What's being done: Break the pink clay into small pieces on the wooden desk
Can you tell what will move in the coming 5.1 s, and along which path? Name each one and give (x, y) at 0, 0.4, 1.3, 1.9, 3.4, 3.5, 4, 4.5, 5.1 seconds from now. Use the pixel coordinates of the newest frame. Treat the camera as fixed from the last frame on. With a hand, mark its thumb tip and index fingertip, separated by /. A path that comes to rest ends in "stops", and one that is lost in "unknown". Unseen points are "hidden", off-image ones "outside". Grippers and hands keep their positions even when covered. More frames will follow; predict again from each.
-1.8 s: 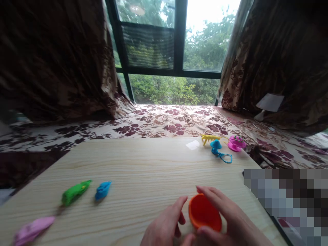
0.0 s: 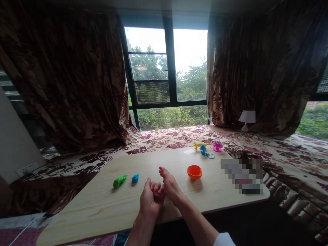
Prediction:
pink clay lump: hidden hidden (164, 178) (164, 179) (167, 182) (168, 181) (164, 181) (160, 184) (162, 188)
left hand: (156, 178)/(153, 189) (159, 175)/(164, 169) (166, 183)/(164, 175) (164, 180)/(165, 175) (163, 179)/(168, 187) (165, 179)/(170, 185) (164, 181)/(166, 179) (160, 179)/(160, 176) (155, 177)/(166, 175)
right hand: (164, 170)/(158, 167) (161, 181)/(158, 175) (168, 177)/(161, 182) (166, 180)/(162, 180) (167, 183)/(165, 183) (169, 181)/(167, 182) (165, 184)/(164, 177) (171, 181)/(168, 175) (164, 186)/(159, 183)

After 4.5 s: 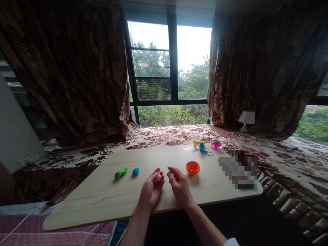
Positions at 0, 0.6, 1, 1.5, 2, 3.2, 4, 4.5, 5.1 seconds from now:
pink clay lump: (160, 177) (161, 179) hidden hidden hidden hidden (165, 178) (162, 177) (167, 178)
left hand: (160, 172)/(159, 169) (155, 170)/(165, 169) (147, 173)/(153, 170) (147, 187)/(149, 183) (144, 186)/(147, 183) unknown
right hand: (170, 174)/(167, 168) (164, 178)/(159, 175) (167, 171)/(165, 181) (159, 196)/(155, 185) (160, 199)/(157, 185) unknown

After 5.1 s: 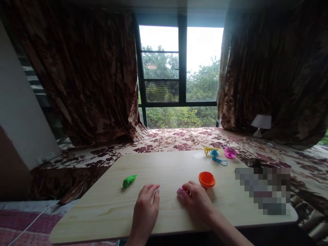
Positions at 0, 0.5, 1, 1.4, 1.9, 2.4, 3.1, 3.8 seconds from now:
left hand: (158, 192)/(160, 186) (168, 195)/(169, 192) (169, 195)/(169, 192) (166, 193)/(166, 190) (160, 190)/(163, 189) (155, 189)/(160, 187) (151, 191)/(157, 187) (151, 190)/(157, 187)
right hand: (182, 190)/(181, 195) (177, 191)/(178, 190) (176, 196)/(178, 193) (176, 227)/(173, 206) (183, 211)/(179, 193) (173, 190)/(173, 182) (179, 199)/(177, 187) (177, 203)/(174, 191)

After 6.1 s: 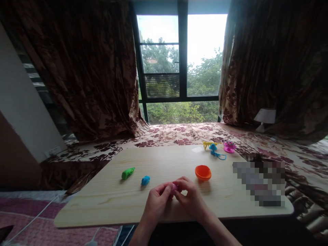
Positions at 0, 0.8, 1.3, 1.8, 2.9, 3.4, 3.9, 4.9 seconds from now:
pink clay lump: (175, 187) (167, 182) (169, 182) (170, 181) (188, 181) hidden hidden hidden
left hand: (173, 186)/(176, 182) (170, 174)/(170, 172) (162, 167)/(164, 181) (175, 183)/(171, 174) (187, 186)/(185, 177) (178, 194)/(180, 189) (176, 194)/(179, 191) (179, 193)/(180, 191)
right hand: (175, 191)/(172, 188) (185, 181)/(180, 177) (184, 183)/(179, 179) (208, 165)/(208, 159) (189, 179)/(186, 179) (198, 175)/(197, 172) (197, 174)/(197, 168) (194, 193)/(195, 180)

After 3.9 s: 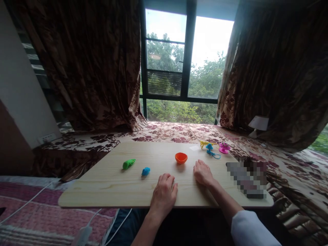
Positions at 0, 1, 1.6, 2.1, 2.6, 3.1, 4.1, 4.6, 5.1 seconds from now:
right hand: (194, 168)/(194, 163) (190, 184)/(191, 173) (188, 188)/(189, 176) (189, 174)/(190, 167) (191, 167)/(192, 161) (190, 171)/(191, 165) (191, 180)/(189, 171) (192, 173)/(192, 167) (193, 169)/(194, 164)

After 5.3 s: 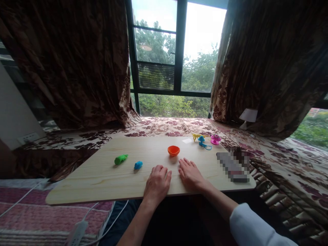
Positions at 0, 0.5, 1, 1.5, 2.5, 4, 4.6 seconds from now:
right hand: (180, 170)/(179, 162) (183, 162)/(183, 156) (184, 159)/(185, 155) (175, 174)/(175, 164) (181, 156)/(183, 155) (179, 177)/(182, 166) (176, 163)/(181, 156)

